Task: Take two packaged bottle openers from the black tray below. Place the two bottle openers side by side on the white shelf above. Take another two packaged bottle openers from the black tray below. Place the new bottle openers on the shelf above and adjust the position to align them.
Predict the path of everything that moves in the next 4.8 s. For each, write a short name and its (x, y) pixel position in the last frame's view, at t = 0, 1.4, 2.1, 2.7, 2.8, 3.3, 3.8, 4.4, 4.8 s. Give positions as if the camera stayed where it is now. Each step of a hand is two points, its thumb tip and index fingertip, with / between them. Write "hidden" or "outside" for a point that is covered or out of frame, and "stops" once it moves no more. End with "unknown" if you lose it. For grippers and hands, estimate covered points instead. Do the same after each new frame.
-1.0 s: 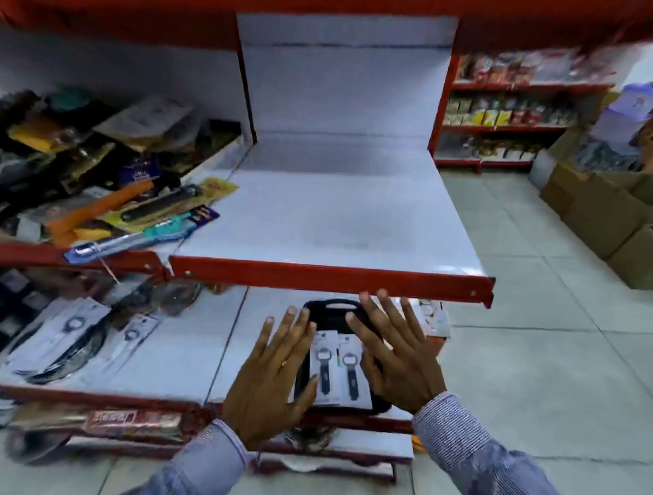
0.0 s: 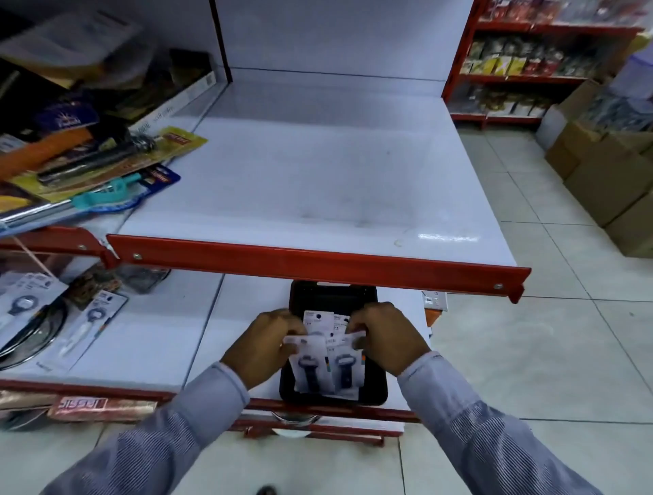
packaged black-handled bottle opener: (309, 365) (275, 201) stops
packaged black-handled bottle opener: (346, 365) (335, 210) stops
packaged white-handled bottle opener: (318, 326) (318, 326) (318, 326) (308, 358) (314, 353) (325, 238) (386, 192) (388, 215) (390, 220)
packaged white-handled bottle opener: (343, 327) (343, 327) (343, 327) (342, 358) (346, 350) (455, 234) (453, 195) (469, 222) (466, 228)
left hand: (295, 346)/(306, 340) (314, 217)/(286, 131) (313, 364)/(323, 300) (306, 349)/(323, 316) (305, 354)/(322, 333) (320, 196)/(315, 156) (389, 149)/(376, 127) (393, 232)/(392, 185) (393, 244)/(395, 193)
right hand: (360, 341)/(347, 331) (342, 207)/(367, 120) (347, 376)/(352, 308) (359, 345)/(351, 324) (360, 346)/(350, 334) (462, 196)/(468, 155) (454, 155)/(458, 142) (435, 229)/(428, 192) (429, 240)/(425, 200)

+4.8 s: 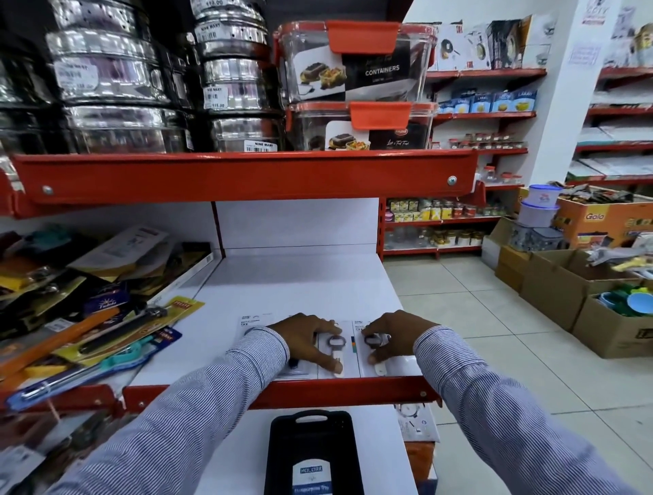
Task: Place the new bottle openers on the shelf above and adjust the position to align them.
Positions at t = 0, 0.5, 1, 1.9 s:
left hand: (340, 369)/(341, 329) (316, 349)/(315, 308) (303, 365)/(306, 326) (264, 369)/(272, 327)
right hand: (367, 362)/(364, 331) (367, 364)/(346, 327) (368, 364)/(340, 332) (368, 365)/(339, 332)

